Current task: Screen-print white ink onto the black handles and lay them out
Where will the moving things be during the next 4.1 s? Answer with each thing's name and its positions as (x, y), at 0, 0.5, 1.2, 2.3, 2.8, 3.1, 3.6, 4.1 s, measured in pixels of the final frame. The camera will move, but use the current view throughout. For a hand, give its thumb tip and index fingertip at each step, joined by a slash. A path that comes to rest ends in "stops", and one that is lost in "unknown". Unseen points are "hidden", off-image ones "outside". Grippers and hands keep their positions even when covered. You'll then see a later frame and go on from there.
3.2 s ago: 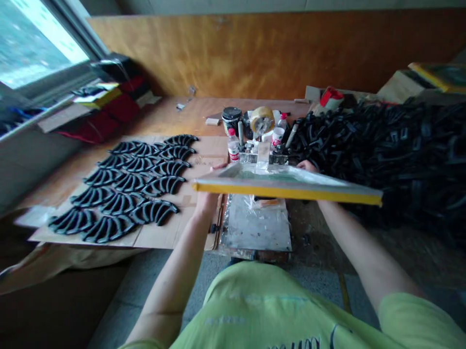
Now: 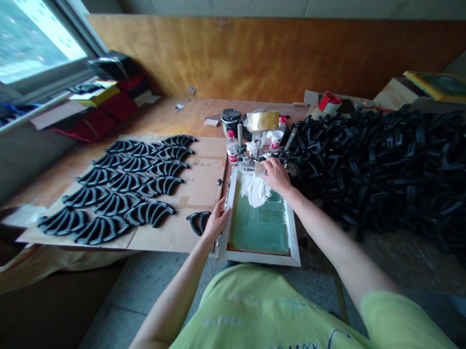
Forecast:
screen printing frame: (261, 218) (260, 217) (265, 212) (268, 172) (275, 167) (272, 181) (260, 215) (260, 215)
small wooden squeegee: (260, 170) (262, 200) (262, 157) (262, 157) (262, 157) (262, 157) (256, 179) (256, 192)
black curved handle: hidden hidden hidden (311, 197) (264, 198) (261, 200) hidden hidden
left hand: (231, 209)/(226, 199) (231, 210)/(227, 202) (221, 192)/(227, 190) (187, 230)/(186, 241) (209, 167)/(217, 171) (212, 169)/(226, 170) (230, 212)/(226, 202) (230, 212)/(226, 203)
right hand: (264, 175)/(263, 164) (267, 201)/(264, 204) (271, 161)/(272, 146) (313, 202)/(306, 200) (271, 202)/(264, 199) (273, 204)/(268, 196) (259, 179)/(256, 174) (264, 194)/(260, 197)

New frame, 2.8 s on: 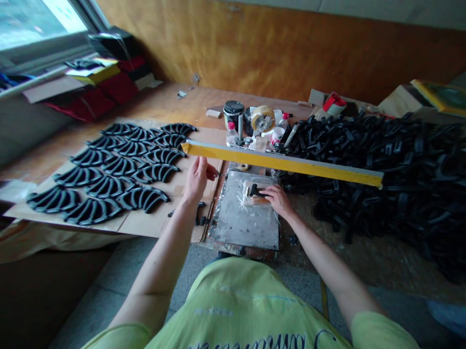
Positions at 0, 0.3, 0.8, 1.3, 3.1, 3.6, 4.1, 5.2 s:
screen printing frame: (273, 163) (269, 176) (254, 209) (254, 210) (278, 163) (278, 163) (258, 207) (253, 209)
small wooden squeegee: (260, 144) (260, 144) (252, 171) (251, 185) (260, 145) (260, 145) (260, 145) (258, 190)
black curved handle: (259, 192) (256, 193) hidden hidden (167, 217) (166, 220) stops
black curved handle: hidden hidden hidden hidden (299, 194) (255, 194) hidden hidden
left hand: (205, 156)/(214, 161) (208, 157)/(223, 160) (224, 204)/(220, 194) (224, 203)/(221, 195) (171, 221)/(175, 230) (196, 165)/(204, 169) (214, 186)/(223, 185) (223, 204)/(223, 199)
right hand: (266, 197)/(259, 193) (268, 199)/(263, 191) (256, 173)/(253, 168) (259, 189)/(255, 191) (296, 193)/(298, 197) (266, 197)/(260, 194) unknown

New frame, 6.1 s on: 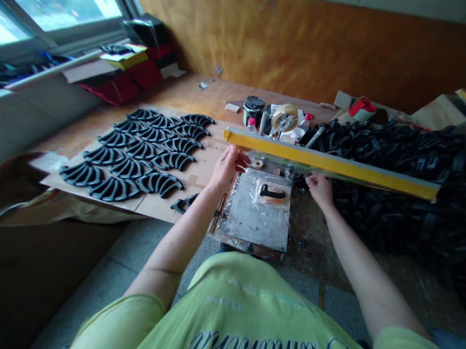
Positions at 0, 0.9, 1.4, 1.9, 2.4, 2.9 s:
screen printing frame: (309, 163) (281, 154) stops
black curved handle: hidden (197, 202) (196, 199) (198, 194) stops
black curved handle: (190, 204) (190, 204) (190, 204) (192, 198) (191, 194) (192, 193)
black curved handle: (179, 207) (179, 207) (179, 207) (177, 207) (176, 194) (178, 192)
black curved handle: (272, 193) (160, 218) (165, 214) (163, 211) (163, 197) (165, 196)
left hand: (237, 143)/(247, 150) (167, 217)/(174, 225) (175, 215)/(178, 226) (177, 213)/(180, 223) (188, 205)/(182, 201) (206, 203)/(198, 199)
right hand: (307, 177)/(305, 177) (201, 213)/(206, 207) (198, 210)/(204, 203) (198, 205)/(207, 198) (199, 204)/(204, 199) (208, 205)/(209, 206)

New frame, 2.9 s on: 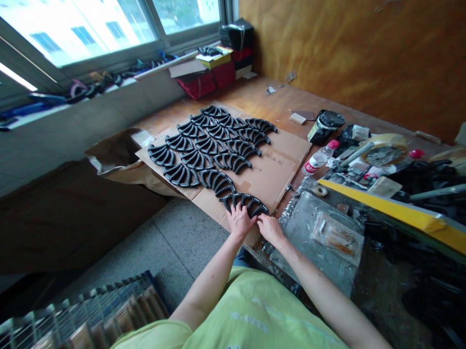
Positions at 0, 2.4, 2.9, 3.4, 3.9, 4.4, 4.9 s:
screen printing frame: (397, 215) (397, 215) (397, 215) (397, 215) (397, 215) (397, 215) (362, 260)
black curved handle: (261, 209) hidden hidden (303, 147) stops
black curved handle: (254, 206) hidden hidden (297, 144) stops
black curved handle: (246, 203) hidden hidden (290, 141) stops
black curved handle: (237, 201) hidden hidden hidden (299, 143) stops
black curved handle: (228, 203) hidden hidden hidden (295, 142) stops
black curved handle: hidden hidden outside outside (350, 242) (333, 232) hidden
right hand: (258, 221)/(257, 221) outside outside outside (366, 244)/(361, 246) (331, 246)/(336, 230) unknown

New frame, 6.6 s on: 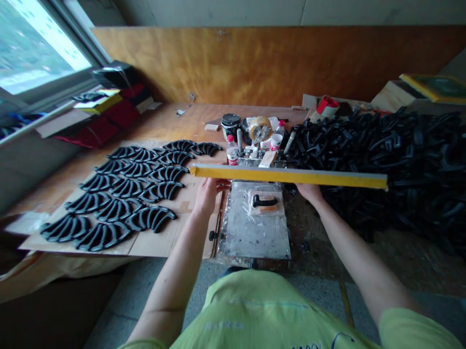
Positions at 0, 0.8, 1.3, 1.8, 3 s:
screen printing frame: (280, 175) (260, 179) (273, 176) (267, 208) (262, 219)
black curved handle: (265, 202) hidden hidden hidden (205, 220)
black curved handle: hidden (335, 203) (263, 202) hidden hidden
right hand: (291, 179)/(291, 177) (334, 205)/(327, 196) (270, 206)/(266, 202) (294, 189)/(290, 186) (278, 184)/(274, 178)

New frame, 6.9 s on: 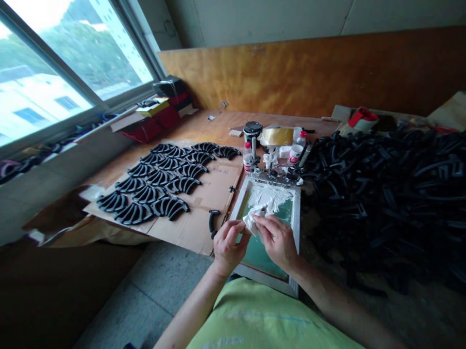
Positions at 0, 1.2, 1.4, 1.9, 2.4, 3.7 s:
small wooden squeegee: (244, 226) (247, 225) (247, 228) (246, 219) (246, 219) (251, 218)
white wiping rag: (252, 222) (258, 222) (255, 223) (292, 221) hidden (300, 178)
right hand: (260, 225)/(251, 219) (262, 224)/(255, 216) (259, 223)/(252, 216) (294, 216)/(288, 213) unknown

